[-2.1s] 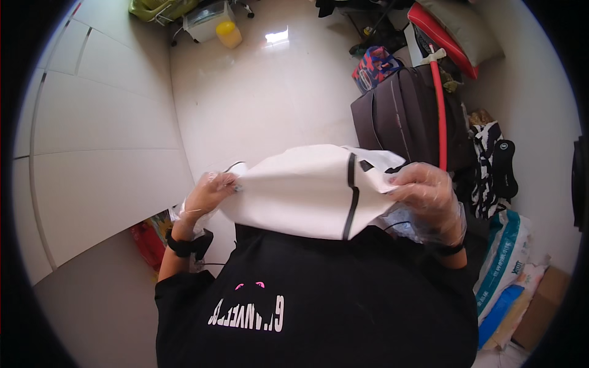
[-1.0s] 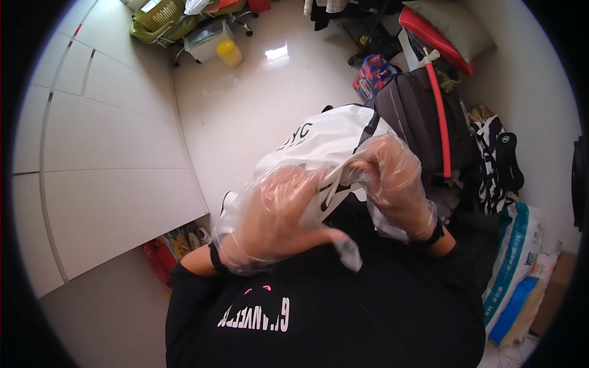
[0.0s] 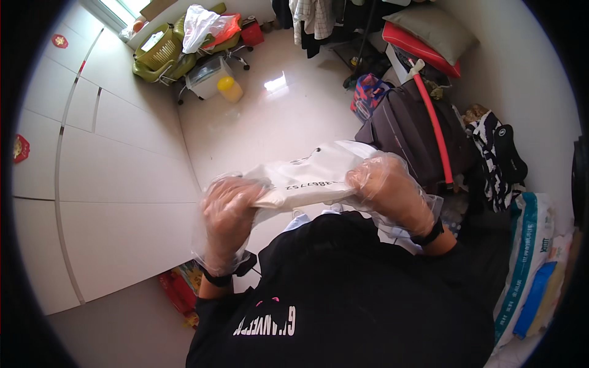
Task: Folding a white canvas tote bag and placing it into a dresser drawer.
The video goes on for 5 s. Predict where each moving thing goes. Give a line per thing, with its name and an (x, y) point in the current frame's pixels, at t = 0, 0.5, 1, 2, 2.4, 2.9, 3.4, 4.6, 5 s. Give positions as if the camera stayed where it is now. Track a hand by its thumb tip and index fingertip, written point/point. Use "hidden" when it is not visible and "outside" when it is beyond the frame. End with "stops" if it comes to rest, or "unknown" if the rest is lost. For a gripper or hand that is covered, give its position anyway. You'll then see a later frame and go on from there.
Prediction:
white canvas tote bag with black trim: (308, 177) (298, 185) (234, 144) (299, 153) (303, 159) (298, 176) (309, 182) (281, 161) (264, 169)
left hand: (264, 194)/(262, 190) (235, 200)/(241, 199) (125, 203)/(120, 199) (238, 219)/(238, 211) (230, 215)/(236, 207) (187, 206)/(190, 192) (217, 224)/(205, 218) (176, 228)/(167, 228) (150, 215)/(150, 207)
right hand: (348, 188)/(354, 185) (371, 170)/(372, 165) (437, 117)/(434, 111) (385, 115)/(388, 103) (386, 128)/(390, 122) (415, 134)/(415, 125) (428, 132)/(433, 133) (386, 129)/(402, 88) (389, 131)/(382, 126)

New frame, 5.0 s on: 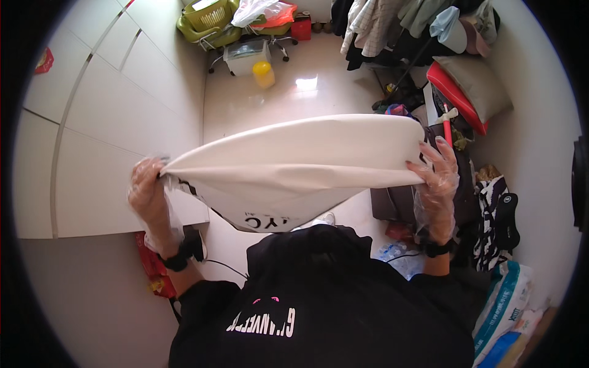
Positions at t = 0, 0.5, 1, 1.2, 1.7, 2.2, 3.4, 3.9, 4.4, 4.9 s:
white canvas tote bag with black trim: (294, 167) (300, 178) (314, 175) (317, 179) (322, 183) (327, 172) (327, 172) (326, 179) (355, 210) (353, 211)
left hand: (159, 174)/(162, 166) (209, 180)/(202, 143) (307, 197)/(318, 185) (305, 207)/(313, 200) (312, 223)/(312, 202) (297, 189)/(300, 179) (309, 173)/(313, 168) (305, 214)/(315, 210) (310, 228)/(331, 203) (317, 194)/(319, 188)
right hand: (415, 170)/(411, 163) (394, 182)/(397, 172) (354, 205)/(362, 175) (360, 210)/(365, 186) (358, 224)/(364, 212) (371, 196)/(384, 183) (375, 193)/(371, 163) (371, 219)/(363, 203) (352, 260)/(340, 249) (363, 255)/(358, 245)

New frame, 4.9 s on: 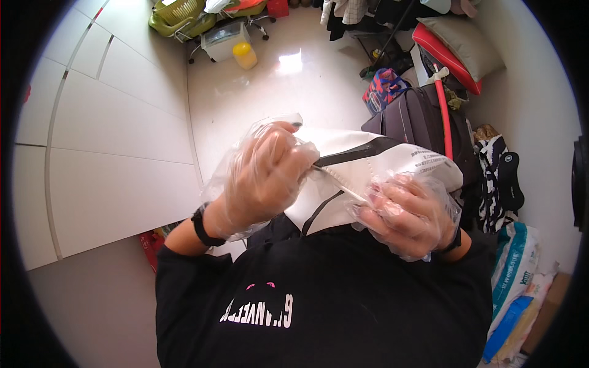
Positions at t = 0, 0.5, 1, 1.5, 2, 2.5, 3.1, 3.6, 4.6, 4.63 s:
white canvas tote bag with black trim: (350, 175) (339, 165) (340, 159) (337, 169) (329, 158) (327, 154) (334, 159) (309, 167) (317, 165) (321, 165)
left hand: (308, 162)/(309, 154) (308, 174)/(312, 170) (321, 183)/(320, 162) (309, 178)/(293, 162) (253, 172)/(246, 162) (262, 171)/(263, 158) (253, 158)/(254, 147) (272, 168)/(275, 162) (322, 166)/(324, 157) (326, 167)/(329, 158)
right hand: (367, 222)/(360, 212) (363, 211)/(366, 196) (367, 194)/(372, 175) (363, 175)/(385, 159) (394, 159)/(413, 124) (412, 126)/(425, 104) (424, 141)/(435, 108) (357, 168)/(382, 169) (392, 154)/(400, 126) (386, 157)/(397, 129)

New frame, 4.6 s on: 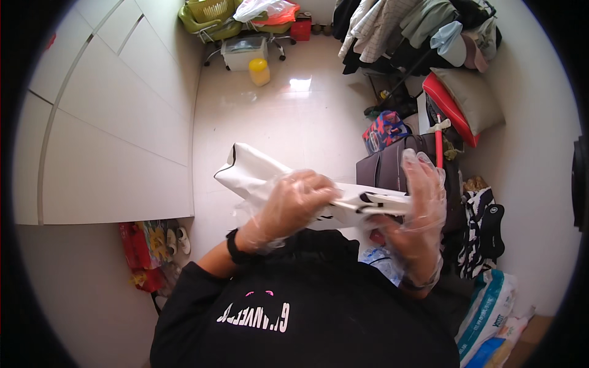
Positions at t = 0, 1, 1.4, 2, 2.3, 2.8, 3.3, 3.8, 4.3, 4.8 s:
white canvas tote bag with black trim: (327, 198) (330, 193) (282, 168) (277, 178) (283, 176) (327, 175) (330, 203) (299, 199) (283, 166) (305, 232)
left hand: (330, 200)/(334, 192) (246, 172)/(244, 171) (218, 168)/(215, 172) (218, 172)/(214, 177) (226, 169)/(224, 173) (281, 176)/(286, 173) (314, 203)/(311, 202) (238, 178)/(236, 182) (212, 164)/(217, 160) (243, 254)/(249, 247)
right hand: (387, 200)/(401, 178) (442, 186)/(442, 181) (345, 306)/(321, 306) (358, 316)/(334, 315) (361, 313)/(334, 313) (337, 192)/(345, 159) (342, 201)/(345, 201) (355, 182)/(371, 185) (369, 179)/(370, 176) (351, 252)/(349, 246)

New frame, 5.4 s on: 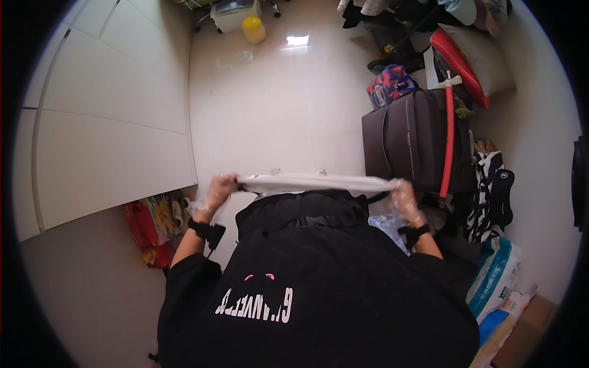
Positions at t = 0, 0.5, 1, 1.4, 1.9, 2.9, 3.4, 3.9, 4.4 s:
white canvas tote bag with black trim: (313, 184) (319, 119) (295, 117) (296, 107) (319, 94) (332, 94) (329, 151) (308, 149) (297, 145)
left hand: (237, 184)/(239, 178) (217, 87)/(213, 84) (258, 163)/(264, 157) (266, 151)/(270, 146) (319, 163)/(299, 119) (284, 163)/(291, 158) (272, 190)/(277, 184) (286, 170)/(291, 173) (259, 159)/(255, 160)
right hand: (392, 192)/(389, 186) (408, 116)/(412, 121) (353, 125)/(352, 110) (358, 101)/(348, 96) (369, 99)/(366, 89) (381, 130)/(379, 127) (369, 153)/(360, 139) (346, 170)/(316, 147) (359, 153)/(355, 143)

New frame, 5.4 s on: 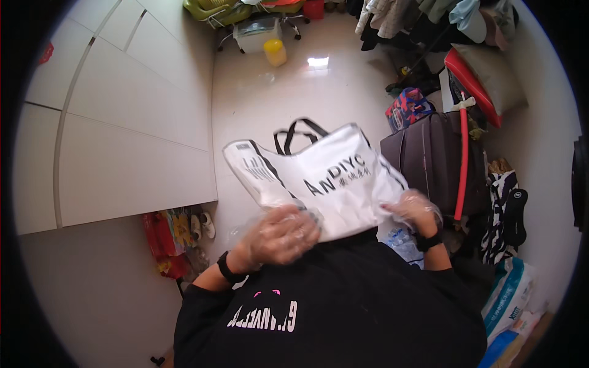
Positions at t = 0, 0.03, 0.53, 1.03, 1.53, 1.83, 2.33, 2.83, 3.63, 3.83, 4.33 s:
white canvas tote bag with black trim: (322, 184) (325, 189) (314, 228) (344, 214) (320, 209) (300, 189) (354, 153) (366, 142) (358, 137) (352, 146) (334, 191)
left hand: (310, 227)/(312, 225) (314, 234)/(317, 231) (301, 260)/(309, 255) (280, 215)/(284, 213) (265, 194)/(268, 192) (245, 169)/(194, 120) (266, 184)/(266, 153) (295, 153)/(298, 154) (296, 163)/(266, 107) (297, 177)/(304, 131) (289, 186)/(299, 189)
right hand: (378, 197)/(392, 205) (384, 197)/(401, 200) (336, 225)/(333, 219) (358, 172)/(351, 179) (339, 232)/(337, 229) (349, 235)/(341, 231) (388, 233)/(377, 210) (398, 210)/(398, 200) (391, 201)/(386, 179) (398, 199)/(392, 187) (391, 245)/(387, 241)

